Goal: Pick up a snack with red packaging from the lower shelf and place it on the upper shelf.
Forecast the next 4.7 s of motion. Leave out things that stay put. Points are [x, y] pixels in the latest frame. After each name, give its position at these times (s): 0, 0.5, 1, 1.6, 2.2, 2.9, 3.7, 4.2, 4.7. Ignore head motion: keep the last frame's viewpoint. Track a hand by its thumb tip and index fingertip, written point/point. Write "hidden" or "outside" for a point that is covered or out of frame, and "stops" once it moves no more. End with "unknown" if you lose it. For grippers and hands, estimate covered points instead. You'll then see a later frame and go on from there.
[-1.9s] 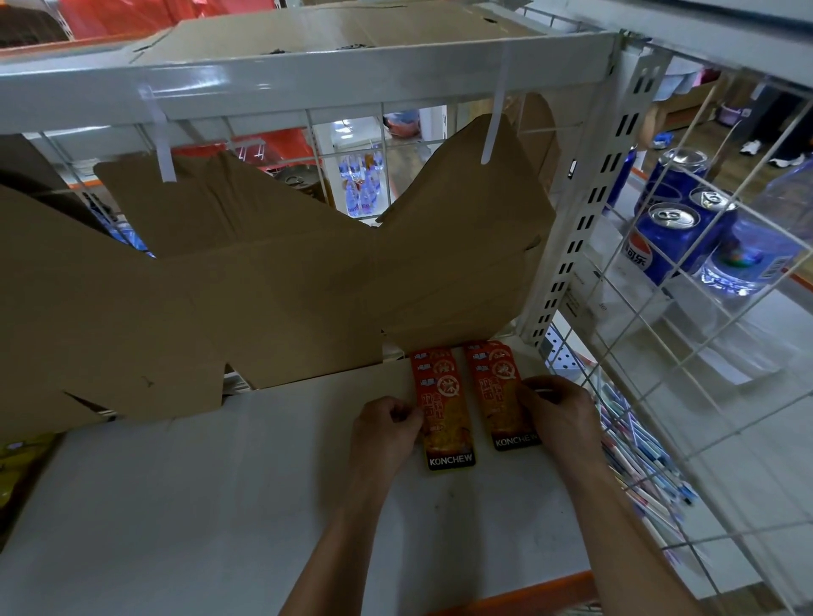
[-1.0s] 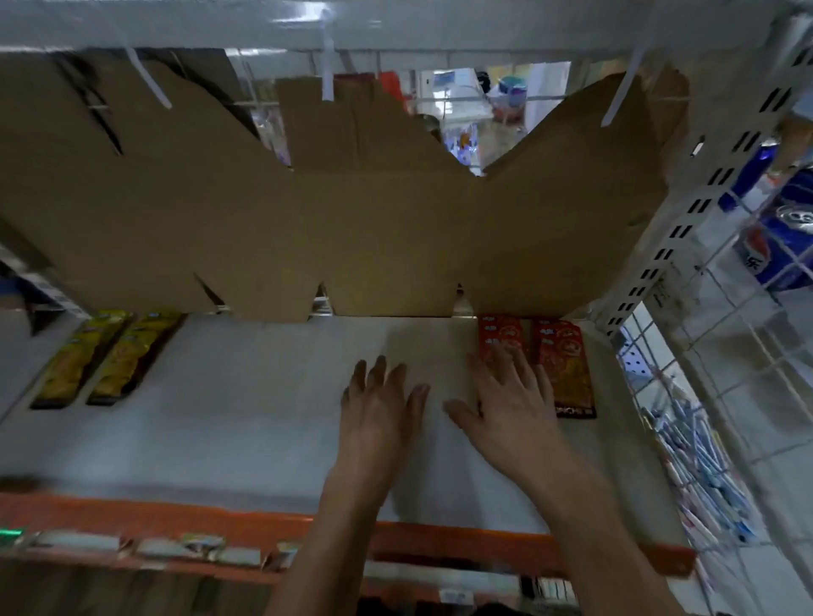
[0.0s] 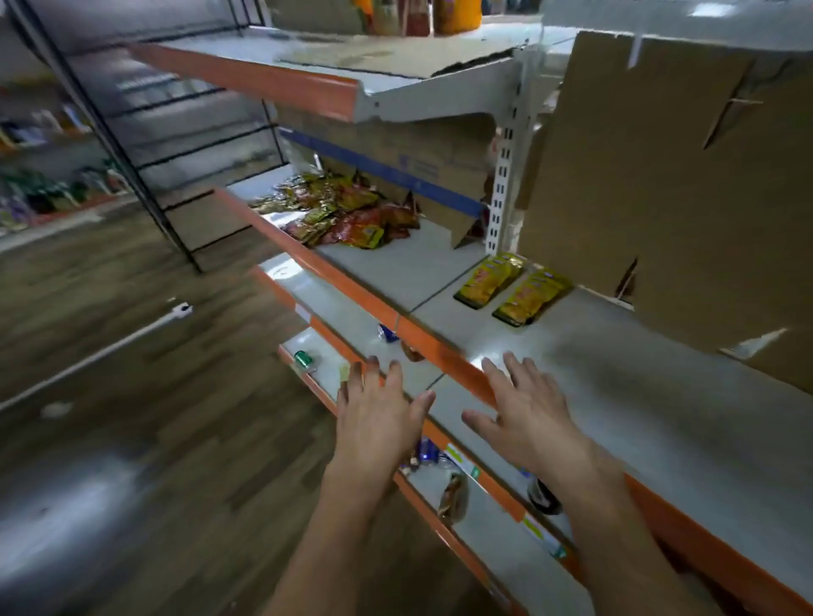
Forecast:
red snack packet: hidden hidden [300, 230] [300, 230] [300, 230] [305, 224] [316, 225] [332, 224] [346, 257]
red snack packet: hidden hidden hidden [347, 236] [347, 236] [347, 236] [357, 241] [363, 248] [351, 290]
left hand: [429, 387]/[397, 356] [288, 370]/[261, 358] [256, 277]/[239, 272] [289, 245]/[285, 233] [293, 223]/[289, 219] [298, 222]/[297, 209] [314, 216]/[322, 213] [324, 210]/[342, 219] [341, 246]/[350, 242]
right hand: [462, 402]/[485, 351] [311, 377]/[321, 332] [271, 282]/[281, 253] [314, 241]/[333, 226] [336, 241]/[363, 237] [327, 244]/[347, 227] [336, 232]/[346, 229] [355, 227]/[355, 228] [344, 272]/[352, 276]

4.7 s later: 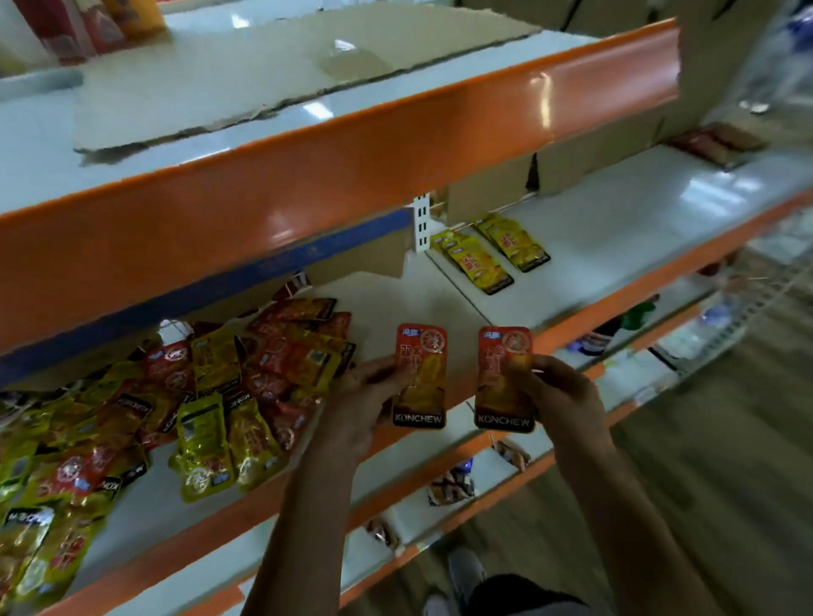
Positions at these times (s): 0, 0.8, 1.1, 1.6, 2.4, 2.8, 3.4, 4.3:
red snack packet: [420, 376] [665, 354] [762, 331] outside [777, 176] [775, 153] [748, 154] [739, 152]
red snack packet: [504, 378] [761, 399] outside outside outside [804, 166] [760, 157] [729, 166]
left hand: [415, 370]/[410, 357] [670, 349]/[665, 337] [766, 327]/[757, 316] outside/[811, 255] [773, 166]/[767, 168] [765, 147]/[759, 147] [738, 150]/[729, 154] [727, 149]/[724, 151]
right hand: [512, 363]/[510, 360] [794, 386]/[788, 381] outside outside outside outside [790, 120]/[781, 130] [761, 128]/[751, 135]

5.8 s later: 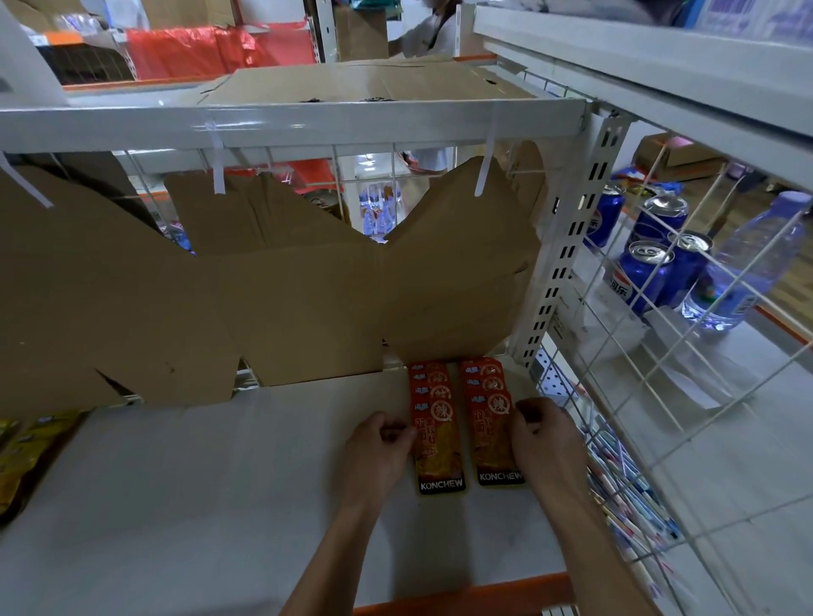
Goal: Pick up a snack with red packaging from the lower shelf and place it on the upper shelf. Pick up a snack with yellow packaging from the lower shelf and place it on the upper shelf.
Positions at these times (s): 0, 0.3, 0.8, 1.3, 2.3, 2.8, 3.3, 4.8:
left hand: [414, 425]/[408, 425] [388, 434]/[370, 414] [285, 519]/[240, 489] outside outside outside outside outside
right hand: [516, 412]/[513, 406] [442, 449]/[452, 404] [324, 539]/[333, 458] outside outside outside outside outside

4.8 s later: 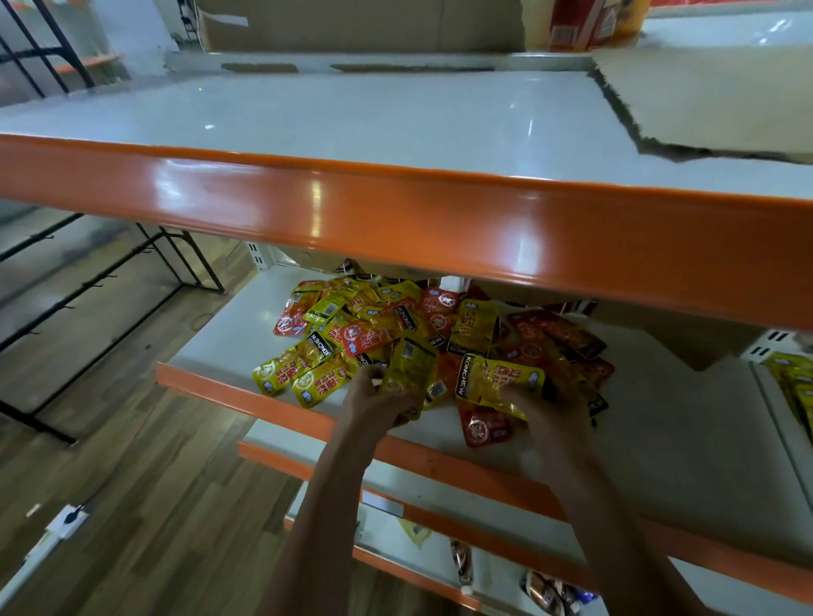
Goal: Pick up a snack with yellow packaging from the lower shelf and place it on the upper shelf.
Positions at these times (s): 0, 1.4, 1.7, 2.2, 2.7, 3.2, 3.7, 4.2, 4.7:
yellow snack packet: [408, 371] [450, 409] [496, 408] [637, 451] outside outside outside outside outside
yellow snack packet: [499, 384] [535, 412] [586, 442] [773, 543] outside outside outside outside outside
left hand: [422, 396]/[397, 375] [468, 386]/[470, 381] [508, 402]/[512, 386] [656, 443]/[649, 431] outside outside outside outside outside
right hand: [504, 387]/[515, 378] [537, 389]/[535, 374] [591, 425]/[594, 409] [796, 530]/[796, 519] outside outside outside outside outside

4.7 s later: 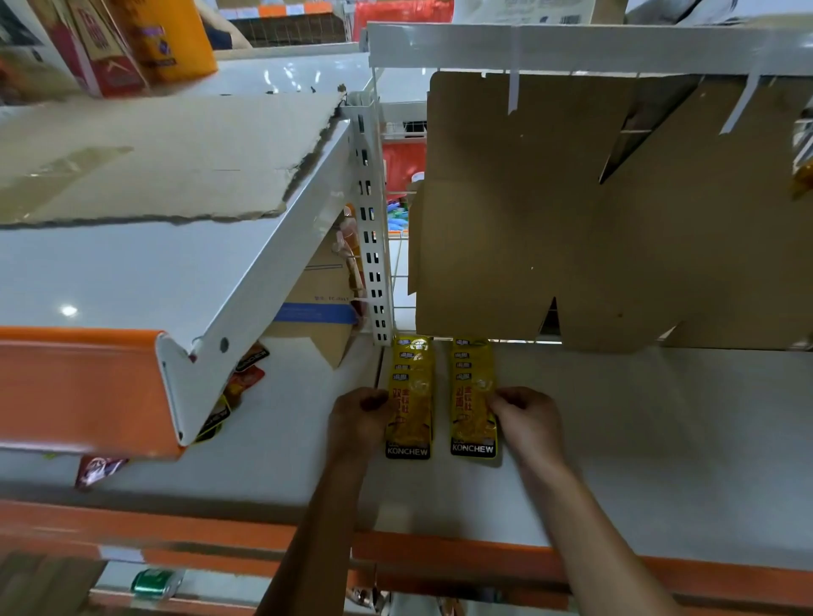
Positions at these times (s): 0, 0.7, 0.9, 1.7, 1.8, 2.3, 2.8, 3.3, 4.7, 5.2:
left hand: [397, 401]/[397, 396] [395, 401]/[392, 394] [395, 401]/[390, 395] [321, 450]/[289, 439] [292, 470]/[260, 461] [126, 548]/[92, 534] outside outside outside outside
right hand: [488, 393]/[485, 396] [494, 396]/[492, 396] [493, 397]/[493, 396] [366, 468]/[381, 412] [342, 484]/[352, 417] [161, 556]/[199, 473] outside/[35, 512] outside outside outside

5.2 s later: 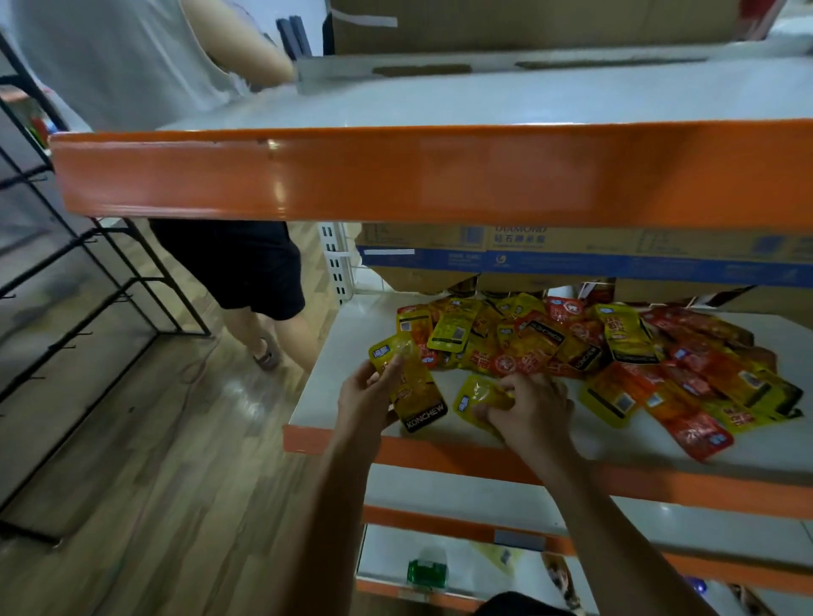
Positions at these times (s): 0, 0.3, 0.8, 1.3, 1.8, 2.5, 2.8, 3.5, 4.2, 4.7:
yellow snack packet: [408, 382] [443, 393] [530, 407] [709, 467] outside outside outside outside outside outside
yellow snack packet: [483, 401] [530, 398] [637, 438] outside outside outside outside outside outside outside
left hand: [403, 358]/[405, 357] [443, 376]/[443, 366] [534, 408]/[532, 390] [724, 465]/[721, 448] outside outside outside outside outside outside
right hand: [472, 410]/[497, 389] [524, 382]/[540, 371] [642, 426]/[643, 431] outside outside outside outside outside outside outside

